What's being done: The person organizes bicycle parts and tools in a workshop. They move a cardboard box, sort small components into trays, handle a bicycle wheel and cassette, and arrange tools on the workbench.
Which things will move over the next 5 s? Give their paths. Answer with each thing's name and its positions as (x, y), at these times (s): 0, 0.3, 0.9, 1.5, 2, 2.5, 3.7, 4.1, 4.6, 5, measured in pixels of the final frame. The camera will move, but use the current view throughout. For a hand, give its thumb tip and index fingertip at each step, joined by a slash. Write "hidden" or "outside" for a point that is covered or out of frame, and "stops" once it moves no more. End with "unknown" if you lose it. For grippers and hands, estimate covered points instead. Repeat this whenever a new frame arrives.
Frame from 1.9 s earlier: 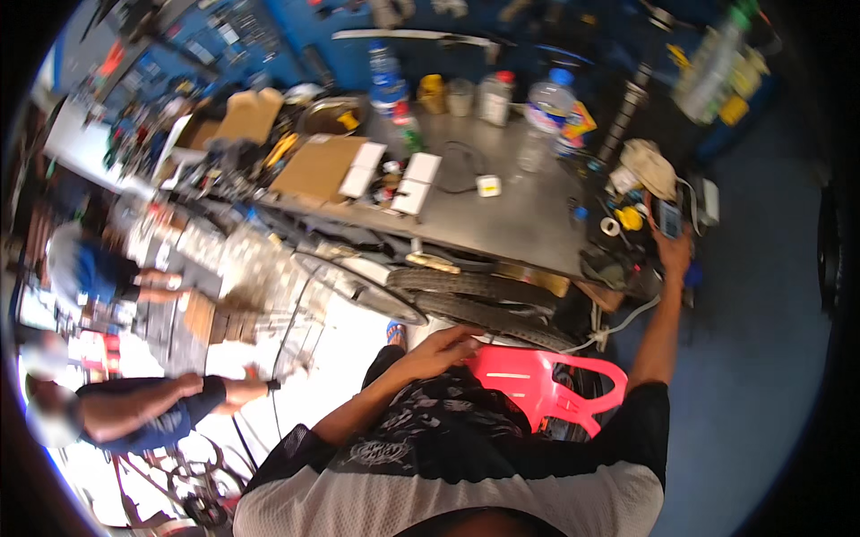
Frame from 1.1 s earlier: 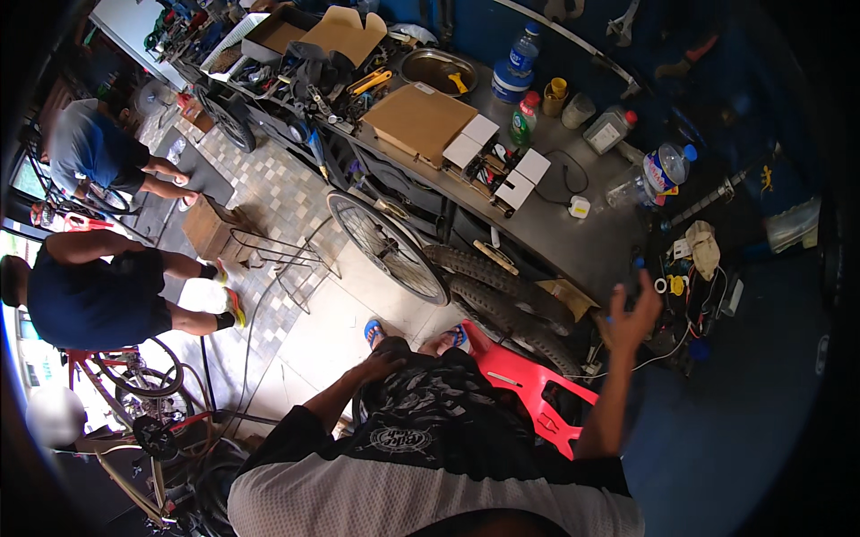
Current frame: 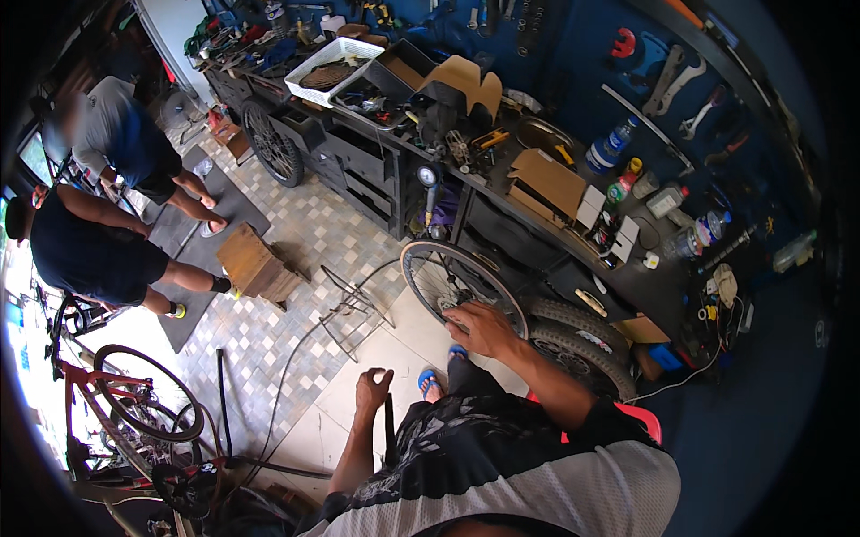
blue cloth: hidden hidden (279, 52) (279, 52) (279, 52) (279, 52) (309, 60) (316, 53) stops
left hand: (392, 371)/(382, 371) (365, 317)/(348, 312) (300, 294)/(301, 304) (259, 366)/(269, 381) (252, 384)/(258, 397) (242, 287)/(234, 301) (237, 90)/(239, 91) (231, 111)/(234, 112) (234, 98)/(236, 99) (242, 80)/(242, 79)
right hand: (450, 326)/(448, 312) (431, 293)/(429, 281) (380, 152)/(375, 141) (287, 142)/(282, 134) (228, 139)/(228, 133) (229, 110)/(229, 105) (304, 43)/(314, 38) (282, 61)/(296, 50) (257, 74)/(265, 66) (293, 59)/(307, 50)

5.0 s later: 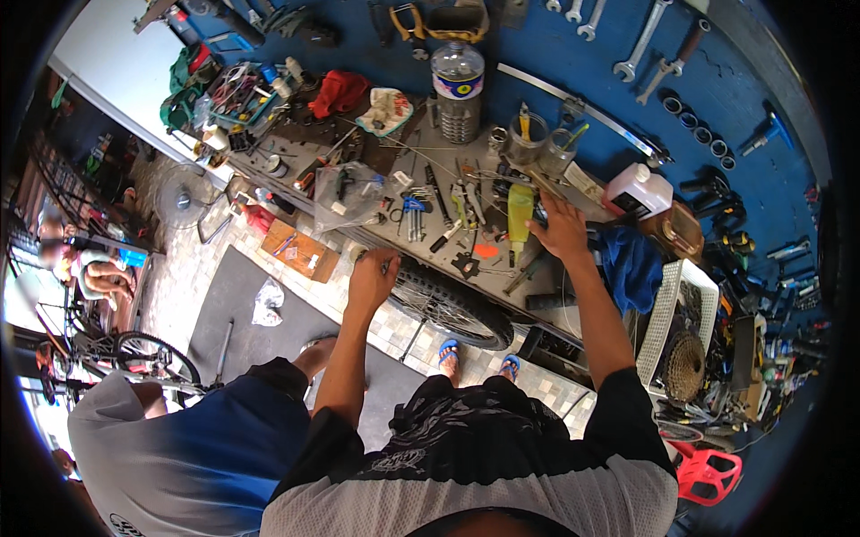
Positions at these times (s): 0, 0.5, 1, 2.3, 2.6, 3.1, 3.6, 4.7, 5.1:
open black and brown cardboard box: (746, 352) (746, 352) (746, 352) (746, 352) (746, 352) (744, 345) (754, 348) (769, 369) (773, 393)
left hand: (397, 261)/(391, 252) (384, 220)/(368, 210) (457, 286)/(446, 289) (588, 373)/(585, 369) (655, 393)/(640, 400) (662, 404)/(660, 394) (652, 401)/(685, 369) (716, 324)/(724, 307) (702, 273)/(710, 261)
right hand: (528, 220)/(546, 195) (537, 256)/(554, 228) (476, 307)/(474, 267) (644, 393)/(653, 373) (692, 422)/(693, 413) (715, 384)/(747, 371) (740, 374)/(762, 370) (757, 409)/(779, 398) (753, 438)/(777, 426)

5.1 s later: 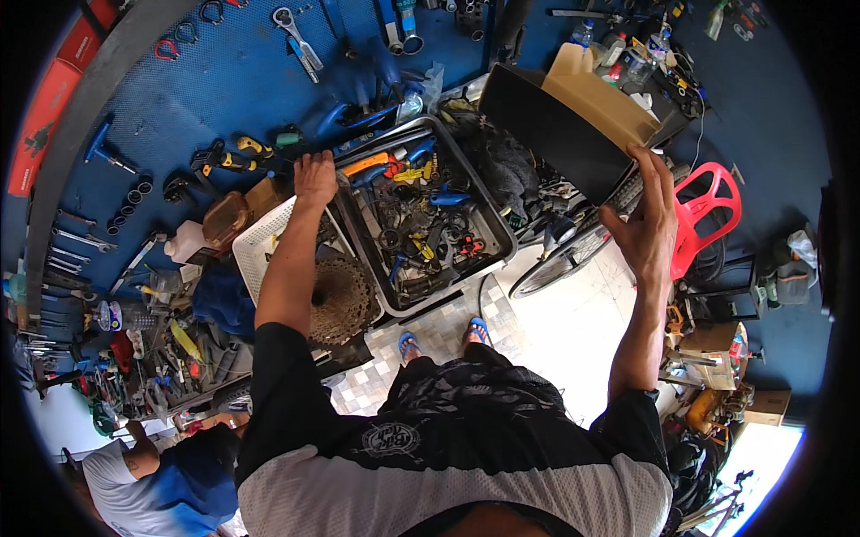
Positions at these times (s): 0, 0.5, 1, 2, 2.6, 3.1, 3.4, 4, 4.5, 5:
open black and brown cardboard box: (564, 121) (556, 111) (541, 137) (423, 172) (431, 157) (404, 154) (402, 148) (401, 159) (396, 157) (392, 158)
dark grey rag: (508, 168) (508, 168) (508, 168) (508, 168) (508, 168) (499, 180) (502, 56) (528, 70) stops
long flat black tool: (365, 141) (391, 167) (385, 178) hidden hidden hidden hidden hidden hidden hidden
left hand: (328, 175)/(326, 155) (376, 202)/(360, 195) (385, 229)/(364, 228) (311, 276)/(293, 256) (465, 205)/(463, 191) (422, 242)/(423, 217) (414, 220)/(412, 206) (414, 219)/(413, 208) (412, 213)/(410, 205) (409, 205)/(405, 198)
right hand: (609, 209)/(631, 145) (597, 201)/(614, 142) (578, 222)/(585, 174) (400, 266)/(375, 248) (573, 152)/(571, 148) (503, 187)/(481, 170) (506, 65)/(506, 49) (480, 143)/(459, 124) (477, 168)/(465, 168) (500, 159)/(487, 160)

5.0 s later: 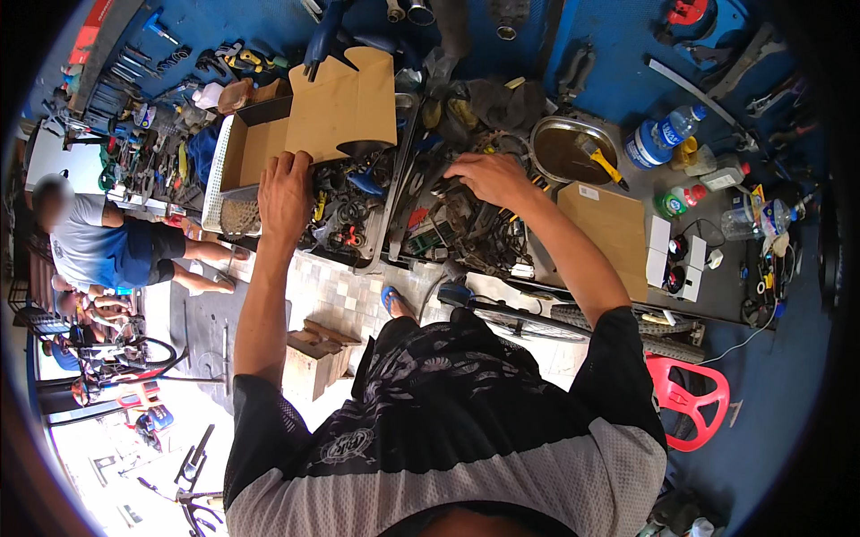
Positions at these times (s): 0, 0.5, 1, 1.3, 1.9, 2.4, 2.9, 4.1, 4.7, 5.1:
open black and brown cardboard box: (309, 124) (305, 122) (302, 123) (299, 122) (293, 123) (287, 121) (280, 104) (316, 139) stops
dark grey rag: (508, 105) (508, 105) (508, 105) (508, 105) (508, 105) (508, 105) (508, 105) (501, 93) (434, 101) (421, 88)
left hand: (304, 170)/(304, 163) (303, 170)/(303, 167) (302, 169)/(301, 168) (301, 174)/(299, 171) (304, 173)/(304, 165) (294, 171)/(292, 159) (244, 170)/(246, 159) (276, 202)/(277, 185) (266, 228)/(261, 209) (275, 218)/(271, 204)
right hand: (465, 182)/(450, 173) (463, 121)/(450, 104) (519, 64)/(529, 48) (468, 98)/(477, 91) (458, 84)/(474, 73) (490, 81)/(495, 74) (454, 87)/(455, 78) (507, 107)/(510, 83) (431, 105)/(430, 83) (411, 108)/(414, 88)

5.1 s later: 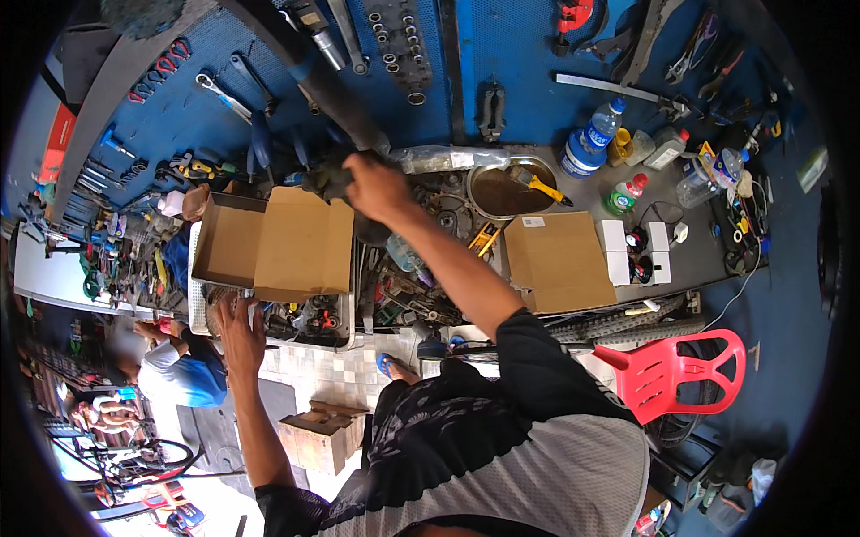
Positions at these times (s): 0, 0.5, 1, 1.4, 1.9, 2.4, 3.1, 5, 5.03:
tan-wall bicycle wheel with cassette: (477, 356) (477, 356) (477, 356) (477, 356) (477, 356) (477, 356) (477, 356) (518, 379) (515, 384)
dark grey rag: (343, 185) (385, 189) (385, 189) (385, 189) (385, 189) (385, 189) (385, 189) hidden hidden
long part in clear plastic wrap: (450, 160) (440, 157) (362, 216) (357, 211) (365, 215) (365, 215) (365, 215) hidden hidden
left hand: (255, 313)/(250, 301) (242, 338)/(236, 330) (257, 319)/(254, 313) (268, 319)/(266, 314) (280, 316)/(278, 308) (284, 311)/(280, 303) (303, 339)/(293, 331) (550, 460)/(543, 455) (549, 461)/(539, 457)
right hand: (353, 187)/(352, 167) (451, 148)/(447, 137) (355, 207)/(353, 190) (354, 207)/(350, 194) (433, 183)/(437, 181) (464, 202)/(481, 197) (508, 193)/(511, 178) (539, 381)/(535, 370) (539, 388)/(534, 378)

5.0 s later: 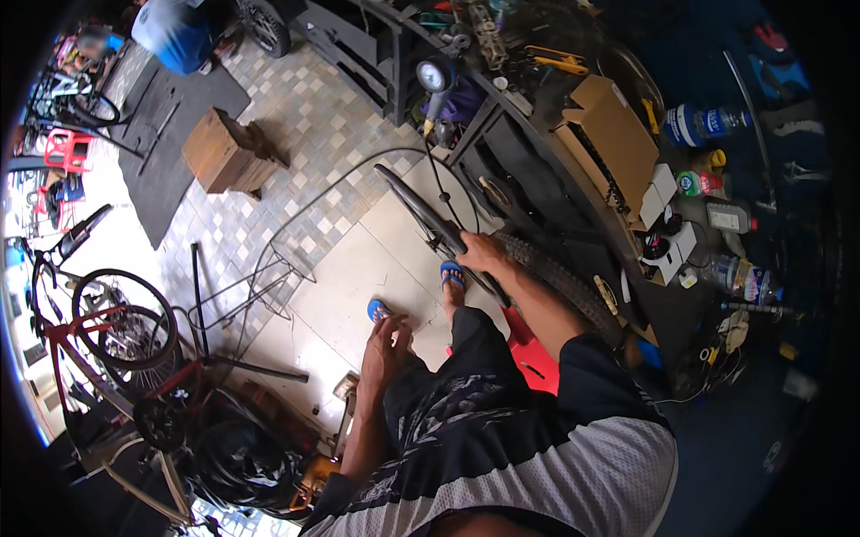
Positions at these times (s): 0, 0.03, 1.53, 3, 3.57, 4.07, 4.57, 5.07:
tan-wall bicycle wheel with cassette: (443, 238) (437, 239) (398, 328) (400, 330) (401, 327) stops
small cassette lockring tool: hidden hidden (404, 292) (406, 309) stops
left hand: (406, 334)/(404, 323) (403, 335)/(398, 322) (416, 394)/(414, 392) stops
right hand: (462, 255)/(467, 243) (456, 261)/(460, 249) (403, 301)/(399, 296) (409, 309)/(405, 309) (407, 307)/(403, 308) (405, 303)/(400, 303) (405, 306)/(400, 309) (404, 312)/(399, 308)

